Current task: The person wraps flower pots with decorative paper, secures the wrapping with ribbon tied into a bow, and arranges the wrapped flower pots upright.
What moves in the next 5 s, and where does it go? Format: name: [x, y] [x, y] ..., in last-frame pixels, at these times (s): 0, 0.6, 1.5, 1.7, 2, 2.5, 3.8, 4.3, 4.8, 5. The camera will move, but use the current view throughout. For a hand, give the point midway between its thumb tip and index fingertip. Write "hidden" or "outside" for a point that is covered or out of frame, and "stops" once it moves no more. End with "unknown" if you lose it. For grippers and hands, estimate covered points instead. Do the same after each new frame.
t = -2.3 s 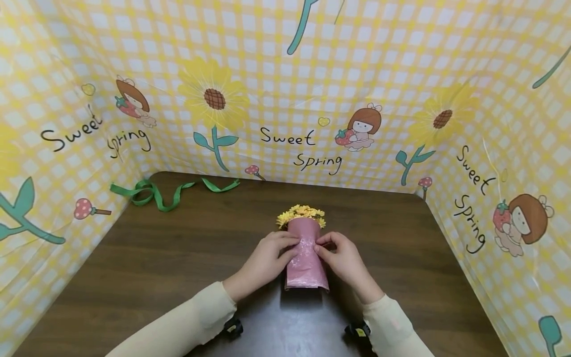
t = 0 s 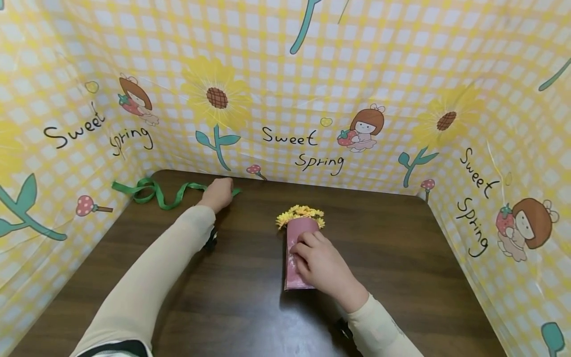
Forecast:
green ribbon: [176, 203] [222, 194] [233, 195] [233, 195] [233, 195] [232, 195] [326, 215] [335, 216] stops
left hand: [221, 191] [297, 178] [290, 250] [291, 250] [292, 251] [293, 256] [293, 255] [293, 254] [291, 251] [287, 250]
right hand: [285, 253] [284, 253] [290, 254] [293, 251] [310, 215] [321, 210] [394, 230] [330, 225] [304, 251] [306, 252]

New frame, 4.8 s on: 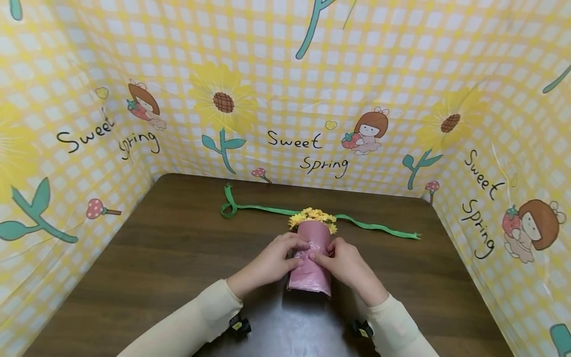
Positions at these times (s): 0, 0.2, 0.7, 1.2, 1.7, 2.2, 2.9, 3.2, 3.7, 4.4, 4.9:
yellow flowers wrapped in pink paper: [312, 251] [311, 252] [313, 251] [315, 245] [303, 197] [295, 200] [296, 201] [297, 201] [297, 215] [300, 245] [297, 244]
green ribbon: [337, 216] [337, 216] [337, 216] [337, 216] [337, 216] [337, 216] [337, 216] [348, 216] [354, 231] [358, 259] [354, 263]
left hand: [297, 252] [292, 252] [292, 258] [294, 249] [284, 204] [278, 205] [277, 200] [279, 200] [279, 214] [281, 243] [281, 245]
right hand: [310, 253] [311, 253] [309, 259] [313, 251] [300, 207] [292, 206] [297, 204] [298, 204] [300, 222] [301, 251] [289, 246]

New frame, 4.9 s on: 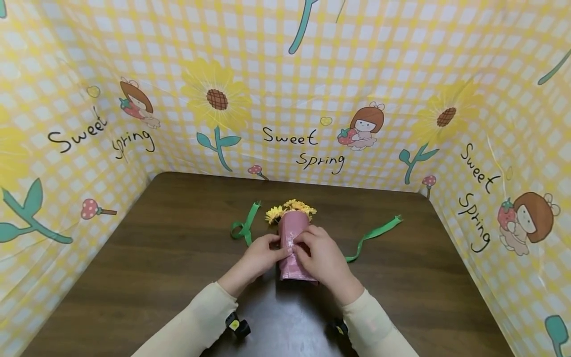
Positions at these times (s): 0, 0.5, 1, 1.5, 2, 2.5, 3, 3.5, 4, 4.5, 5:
yellow flowers wrapped in pink paper: [294, 241] [293, 242] [293, 241] [293, 240] [296, 236] [296, 242] [302, 244] [302, 244] [302, 244] [302, 253] [301, 247]
green ribbon: [351, 259] [272, 251] [274, 250] [277, 244] [347, 259] [302, 229] [316, 239] [316, 238] [315, 237] [308, 239] [299, 233]
left hand: [277, 242] [245, 222] [237, 204] [303, 192] [297, 225] [288, 242] [292, 248] stops
right hand: [286, 244] [284, 243] [284, 243] [283, 243] [285, 243] [288, 243] [352, 223] [359, 236] [350, 206] [260, 206] [289, 222]

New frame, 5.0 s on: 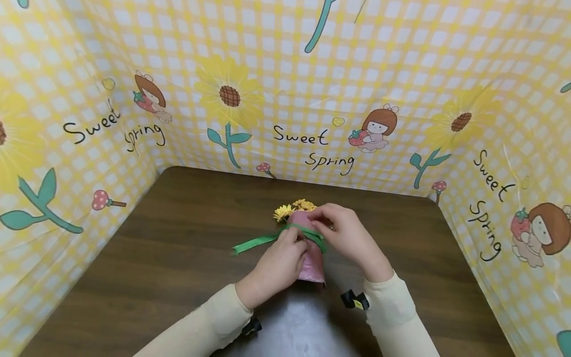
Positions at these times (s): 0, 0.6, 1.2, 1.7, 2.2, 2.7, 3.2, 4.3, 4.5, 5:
left hand: [298, 248] [298, 250] [298, 250] [298, 251] [298, 250] [298, 250] [296, 249] [294, 230] stops
right hand: [298, 222] [314, 238] [309, 232] [308, 239] [311, 244] [309, 239] [316, 222] [320, 240] [313, 248] [297, 237]

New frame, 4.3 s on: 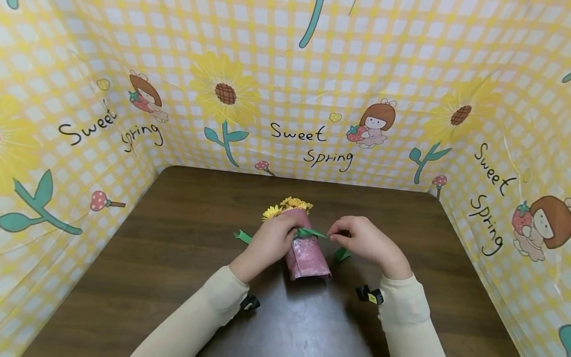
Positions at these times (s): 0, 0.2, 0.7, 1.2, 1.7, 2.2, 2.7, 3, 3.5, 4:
right hand: [319, 238] [311, 246] [296, 235] [301, 231] [298, 228] [305, 220] [309, 217] [310, 219] [308, 215] [313, 218]

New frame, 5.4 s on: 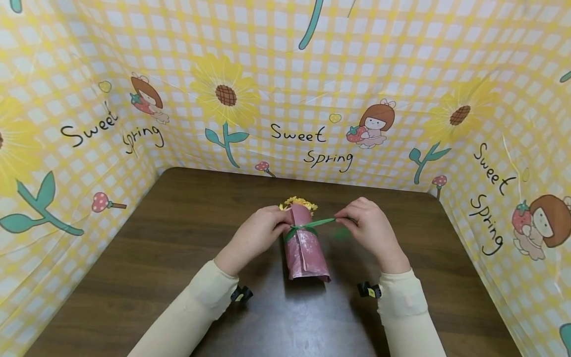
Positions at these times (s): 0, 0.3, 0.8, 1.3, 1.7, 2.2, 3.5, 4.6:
right hand: [326, 219] [328, 221] [332, 225] [336, 231] [338, 236] [338, 240] [323, 238] [337, 233]

